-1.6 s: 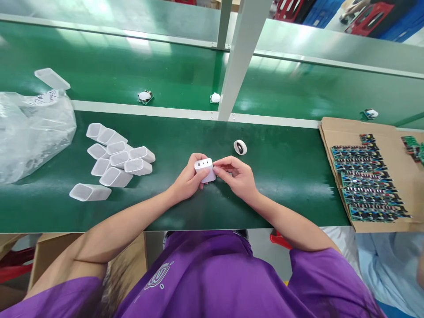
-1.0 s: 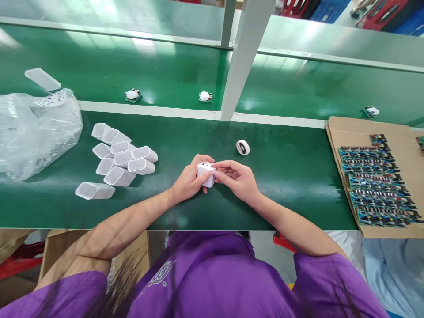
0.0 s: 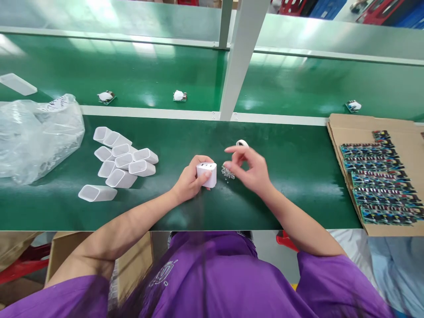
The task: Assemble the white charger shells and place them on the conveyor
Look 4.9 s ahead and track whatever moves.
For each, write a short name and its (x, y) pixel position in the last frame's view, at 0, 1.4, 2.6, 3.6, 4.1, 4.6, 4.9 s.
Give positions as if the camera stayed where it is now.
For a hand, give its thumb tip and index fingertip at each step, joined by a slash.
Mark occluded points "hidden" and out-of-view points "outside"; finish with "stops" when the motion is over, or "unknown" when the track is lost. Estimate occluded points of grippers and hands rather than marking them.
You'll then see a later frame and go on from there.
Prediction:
white charger shell: (207, 174) (202, 174) (201, 168) (196, 161) (181, 96) (117, 92) (117, 92)
white charger shell: (146, 155) (146, 155) (146, 155) (146, 155) (146, 155) (146, 155) (169, 135)
round white tool with black center: (242, 145) (226, 174) (225, 167) (246, 149) stops
left hand: (213, 171)/(211, 165) (214, 177)/(208, 168) (213, 171)/(207, 160) (192, 141)/(200, 146) (190, 135)/(205, 144) (209, 153)/(205, 168) (203, 149)/(206, 157)
right hand: (224, 161)/(224, 152) (219, 173)/(218, 167) (219, 165)/(217, 160) (192, 167)/(191, 146) (188, 98)/(189, 86) (152, 160)/(140, 150) (174, 139)/(171, 127)

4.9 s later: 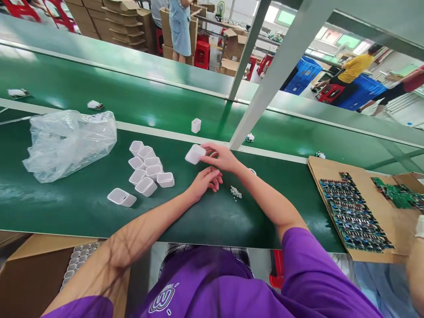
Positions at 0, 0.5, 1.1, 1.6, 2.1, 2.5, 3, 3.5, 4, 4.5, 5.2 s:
white charger shell: (195, 155) (219, 174) (223, 178) (227, 191) (226, 191) (220, 188) (223, 181) (225, 184) stops
left hand: (221, 169)/(220, 176) (221, 168)/(219, 168) (228, 184)/(223, 170) (231, 199)/(232, 181) (230, 198)/(232, 180) (231, 194)/(223, 184) (227, 187)/(225, 171) (229, 194)/(223, 178) (230, 196)/(222, 180) (228, 194)/(219, 180) (231, 194)/(221, 181)
right hand: (198, 158)/(196, 149) (238, 196)/(234, 197) (237, 193)/(237, 198) (235, 178)/(232, 180) (234, 179)/(231, 180) (234, 185)/(234, 187) (232, 183)/(231, 184) (236, 183)/(233, 183) (238, 183)/(232, 184) (233, 186)/(228, 184) (235, 183)/(232, 184)

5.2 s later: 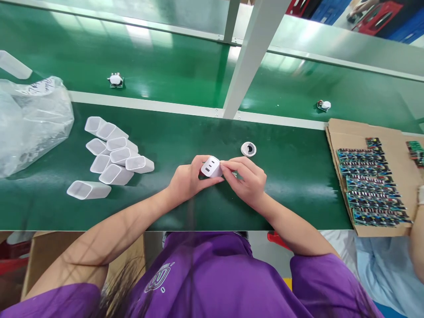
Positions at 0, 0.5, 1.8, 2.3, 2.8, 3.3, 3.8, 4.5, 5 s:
white charger shell: (211, 167) (207, 160) (202, 162) (204, 166) (209, 175) (211, 175) (212, 176) (210, 168) (209, 168)
round white tool with black center: (248, 149) (248, 149) (248, 149) (248, 150) (226, 171) (229, 174) (228, 176) (231, 164) (229, 166)
left hand: (222, 177)/(210, 161) (209, 163)/(208, 149) (205, 162)/(203, 155) (205, 159)/(206, 159) (214, 167)/(213, 167) (214, 176)/(215, 165) (216, 178)/(216, 170) (218, 169)/(214, 160) (216, 170)/(210, 163)
right hand: (224, 165)/(220, 166) (219, 169)/(208, 158) (220, 169)/(208, 159) (238, 151)/(246, 145) (219, 165)/(216, 165) (223, 168)/(219, 168) (224, 168)/(218, 165) (227, 156)/(225, 153) (225, 159)/(221, 156)

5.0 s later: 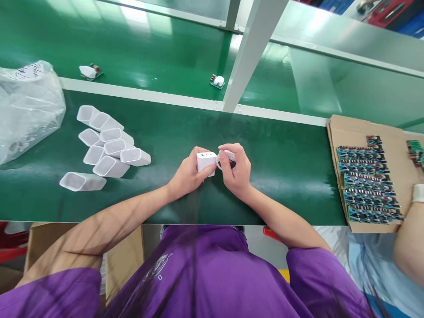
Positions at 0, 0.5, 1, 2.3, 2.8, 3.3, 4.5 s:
white charger shell: (207, 163) (204, 164) (206, 161) (177, 141) (192, 77) hidden hidden
white charger shell: (135, 156) (135, 156) (135, 156) (135, 156) (135, 156) (146, 153) (208, 154)
round white tool with black center: (227, 160) (227, 166) (240, 142) stops
left hand: (214, 165)/(208, 158) (215, 167)/(206, 156) (212, 163)/(207, 150) (180, 122)/(205, 130) (194, 130)/(203, 134) (201, 140)/(204, 140) (206, 156)/(215, 147)
right hand: (223, 153)/(219, 150) (222, 157)/(216, 154) (234, 139)/(233, 142) (198, 149)/(191, 126) (192, 77)/(188, 64) (148, 148)/(154, 150) (227, 155)/(224, 157)

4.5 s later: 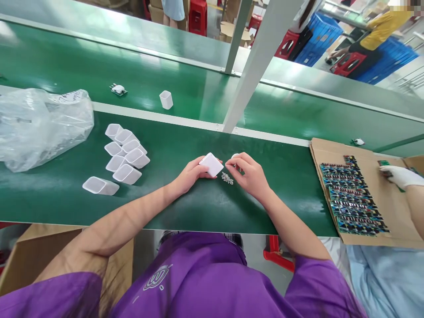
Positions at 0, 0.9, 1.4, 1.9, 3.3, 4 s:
left hand: (210, 167)/(218, 160) (212, 176)/(219, 164) (217, 175)/(220, 159) (221, 179)/(220, 164) (216, 174)/(214, 160) (205, 164)/(204, 152)
right hand: (228, 166)/(225, 169) (225, 164)/(220, 165) (226, 166)/(223, 169) (227, 167)/(222, 169) (222, 171)/(215, 163) (209, 180)/(207, 160)

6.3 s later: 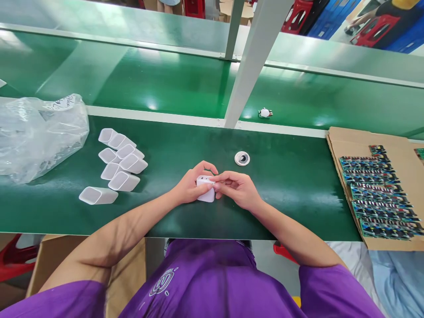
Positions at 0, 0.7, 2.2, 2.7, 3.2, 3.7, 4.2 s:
white charger shell: (206, 188) (205, 189) (210, 180) (210, 184) (210, 186) (209, 182) (210, 180)
round white tool with black center: (242, 158) (242, 158) (231, 175) (228, 180) (227, 184) (227, 176) (225, 179)
right hand: (214, 187)/(209, 182) (214, 189)/(210, 184) (226, 174)/(225, 164) (221, 177)/(221, 168) (220, 181)/(217, 175) (221, 173)/(220, 166) (219, 178)/(216, 171)

